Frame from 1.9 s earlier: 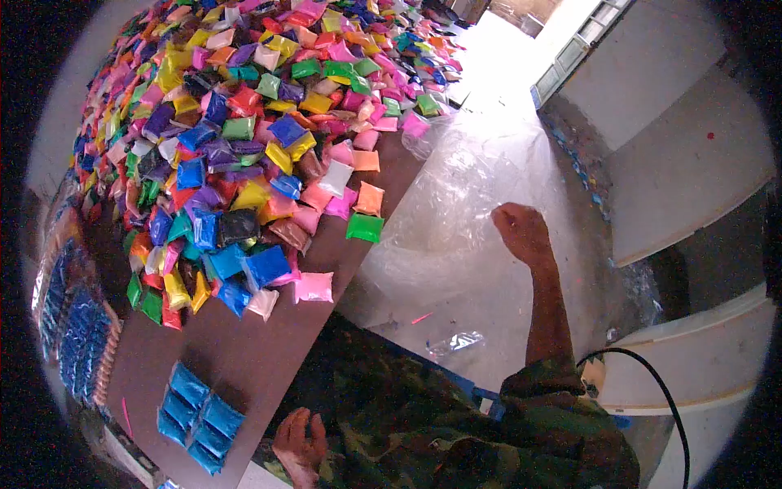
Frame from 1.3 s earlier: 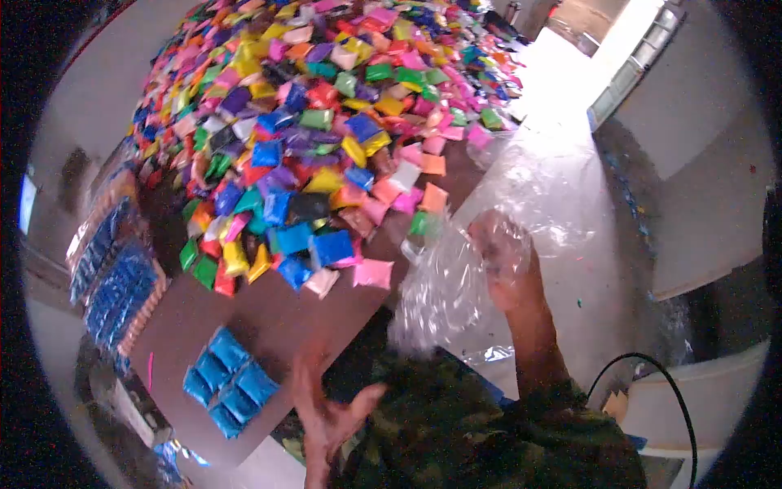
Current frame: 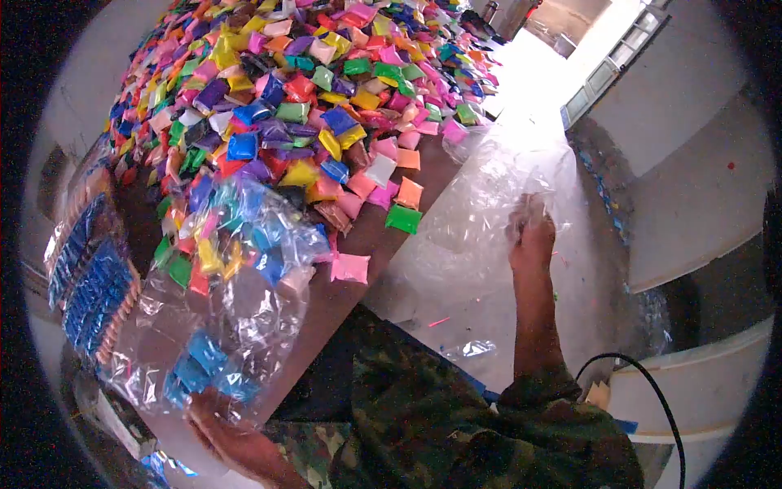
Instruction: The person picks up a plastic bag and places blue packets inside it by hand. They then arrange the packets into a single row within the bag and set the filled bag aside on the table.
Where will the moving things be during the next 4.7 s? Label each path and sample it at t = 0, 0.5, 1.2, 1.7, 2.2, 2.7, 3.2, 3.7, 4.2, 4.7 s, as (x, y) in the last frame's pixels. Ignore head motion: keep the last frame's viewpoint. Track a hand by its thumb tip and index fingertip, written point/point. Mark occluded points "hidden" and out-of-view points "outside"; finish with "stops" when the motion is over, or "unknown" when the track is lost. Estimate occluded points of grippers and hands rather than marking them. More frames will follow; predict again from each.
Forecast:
clear plastic bag: (226, 300) (253, 314) (268, 368) (267, 420) (284, 439) (302, 449) (284, 455) (296, 445) (289, 420) (310, 433)
left hand: (196, 407)/(202, 392) (215, 407)/(220, 411) (219, 456)/(219, 432) (238, 483)/(241, 469) outside outside outside outside outside/(293, 488) outside
right hand: (532, 197)/(520, 195) (463, 250)/(468, 250) (348, 291)/(308, 283) (312, 351)/(292, 341) (354, 390)/(324, 377) (355, 356)/(346, 361) (364, 387)/(343, 374) (363, 368)/(361, 369) (373, 350)/(367, 354) (386, 325)/(375, 336)

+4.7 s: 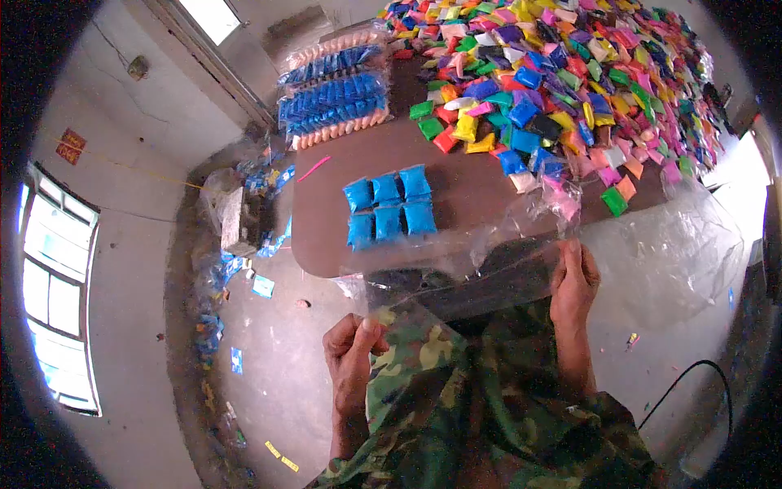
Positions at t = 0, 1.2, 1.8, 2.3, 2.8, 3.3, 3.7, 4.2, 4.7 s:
clear plastic bag: (464, 269) (460, 261) (468, 250) (471, 249) (474, 251) (480, 253) (486, 249) (544, 297) (528, 226)
left hand: (367, 317)/(379, 336) (349, 299)/(357, 295) (345, 298)/(355, 297) (329, 307)/(339, 309) (329, 306)/(338, 306) (334, 307)/(340, 308) (332, 311)/(326, 296) (497, 347)/(517, 344) (520, 320)/(483, 259)
right hand: (576, 240)/(560, 247) (557, 243)/(547, 248) (563, 235)/(547, 245) (541, 230)/(537, 218) (545, 223)/(531, 228) (539, 225)/(534, 221) (572, 205)/(561, 207) (588, 246)/(556, 227) (536, 268)/(530, 242)

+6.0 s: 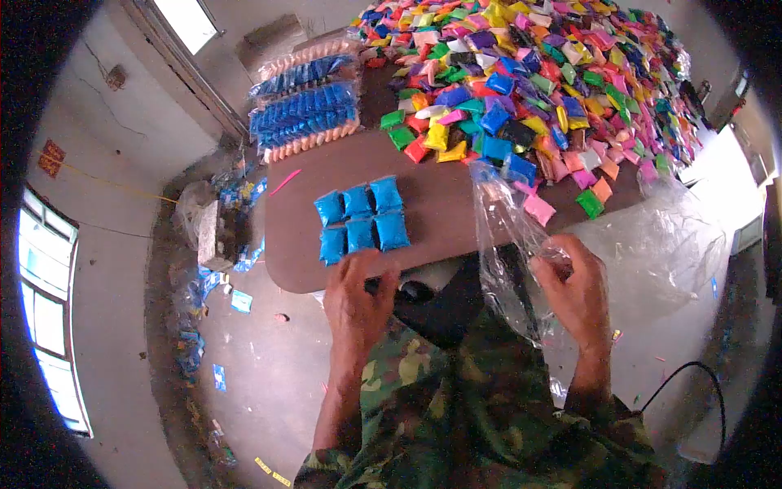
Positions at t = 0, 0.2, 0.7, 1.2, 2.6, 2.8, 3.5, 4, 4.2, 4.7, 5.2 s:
clear plastic bag: (513, 257) (506, 254) (494, 224) (453, 185) (431, 176) (433, 175) (411, 163) (402, 147) (376, 148) (392, 208) (397, 214)
stack of blue packets: (392, 230) (392, 230) (392, 230) (392, 230) (354, 232) (359, 233) (382, 190) (407, 204) (405, 227) (413, 211) (447, 241)
left hand: (394, 274)/(371, 252) (399, 242)/(367, 207) (404, 223)/(394, 199) (360, 223)/(353, 199) (361, 238)/(346, 218) (366, 240)/(353, 214) (393, 194)/(374, 164) (417, 208)/(399, 180) (415, 225)/(409, 198) (416, 217)/(397, 220) (433, 251)/(429, 217)
right hand: (539, 261)/(550, 246) (535, 263)/(543, 251) (522, 241)/(527, 227) (474, 207)/(478, 188) (456, 176)/(458, 165) (451, 177)/(455, 160) (432, 162)/(429, 145) (427, 158)/(424, 143) (405, 169)/(401, 148) (473, 266)/(475, 214) (454, 259)/(471, 209)

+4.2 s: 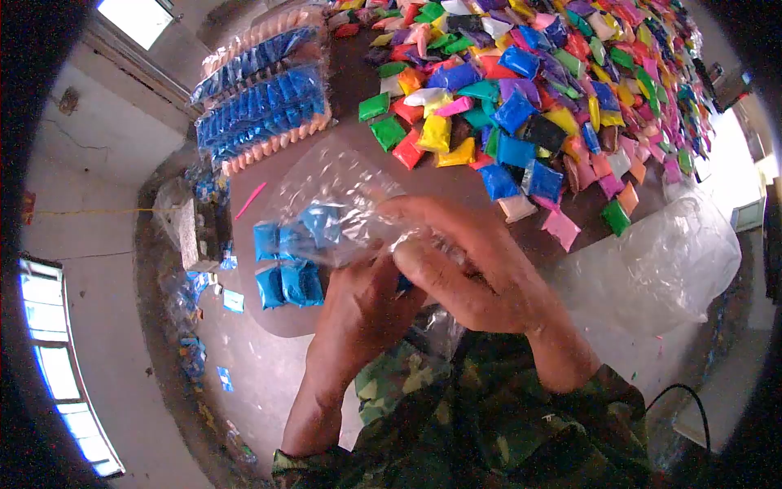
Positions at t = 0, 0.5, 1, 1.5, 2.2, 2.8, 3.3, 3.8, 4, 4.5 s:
clear plastic bag: (354, 220) (384, 253) (391, 255) (404, 260) (400, 265) (398, 256) (390, 257) (382, 241) stops
stack of blue packets: (403, 280) (410, 247) (451, 275) (457, 276) (448, 278) (453, 278) (457, 278) (469, 275) stops
left hand: (418, 288)/(408, 253) (417, 265)/(392, 266) (439, 298)/(431, 254) (461, 300)/(452, 253) (458, 293)/(444, 259) (452, 297)/(448, 259) (457, 292)/(450, 263) (422, 294)/(421, 270) (342, 288)/(324, 276) (323, 295)/(299, 273)
right hand: (404, 260)/(394, 209) (489, 321)/(493, 259) (463, 298)/(485, 241) (459, 302)/(481, 244) (452, 300)/(476, 249) (455, 299)/(477, 239) (450, 293)/(471, 240) (451, 288)/(471, 243) (454, 284)/(470, 242) (459, 283)/(472, 242)

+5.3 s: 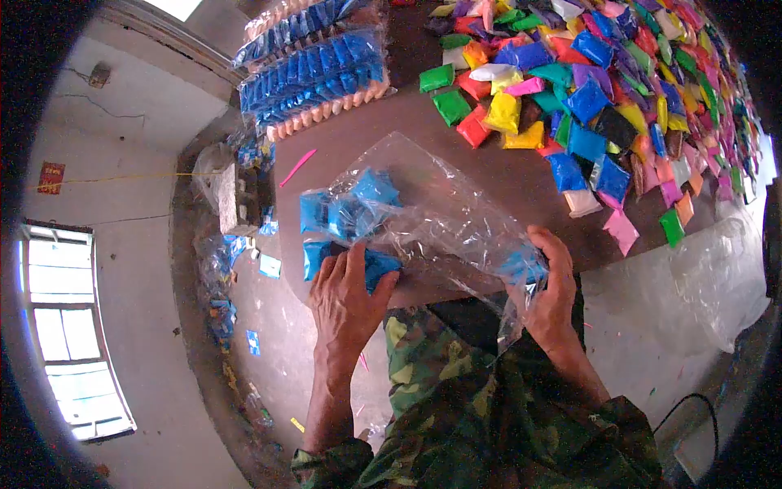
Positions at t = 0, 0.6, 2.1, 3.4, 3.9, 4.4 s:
clear plastic bag: (440, 226) (453, 226) (449, 224) (471, 203) (458, 218) (458, 213)
stack of blue packets: (379, 267) (409, 253) (492, 250) stops
stack of blue packets: (316, 258) (316, 258) (316, 258) (316, 258) (316, 258) (326, 273)
left hand: (385, 275)/(360, 243) (422, 265)/(390, 244) (482, 268)/(492, 234) (508, 267)/(492, 235) (305, 246)/(298, 244) (321, 266)/(311, 253)
right hand: (513, 275)/(534, 236) (509, 275)/(533, 236) (505, 278)/(527, 230) (491, 279)/(531, 219) (497, 277)/(529, 220) (495, 276)/(525, 223)

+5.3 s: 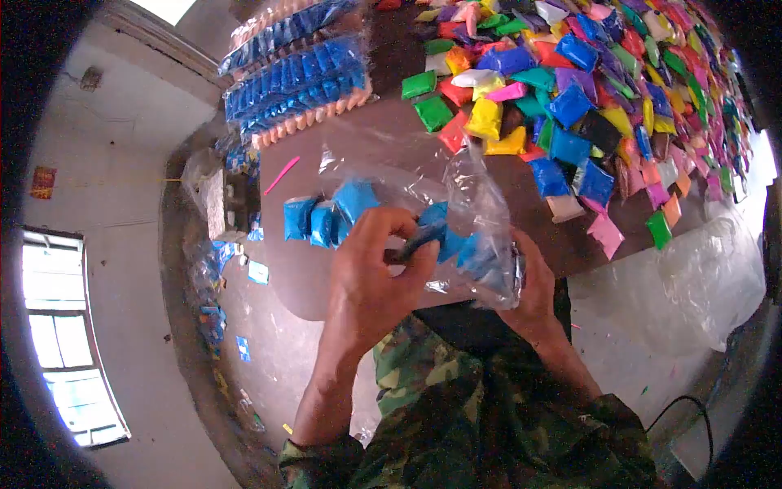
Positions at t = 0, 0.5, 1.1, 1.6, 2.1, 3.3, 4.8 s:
clear plastic bag: (434, 208) (442, 209) (445, 212) (443, 217) (452, 214) (447, 223) (446, 223)
stack of blue packets: (461, 249) (477, 251) (477, 252) (477, 252) (479, 251) (476, 251) (473, 249)
stack of blue packets: (425, 232) (457, 233) (458, 236) (457, 241) (459, 234) (448, 234) (449, 234)
stack of blue packets: (298, 219) (298, 219) (298, 219) (298, 219) (298, 219) (303, 229) (391, 221)
left hand: (427, 249)/(413, 226) (454, 241)/(436, 229) (437, 244)/(445, 219) (454, 259)/(449, 230) (453, 242)/(444, 222) (295, 231)/(287, 207) (403, 235)/(380, 223)

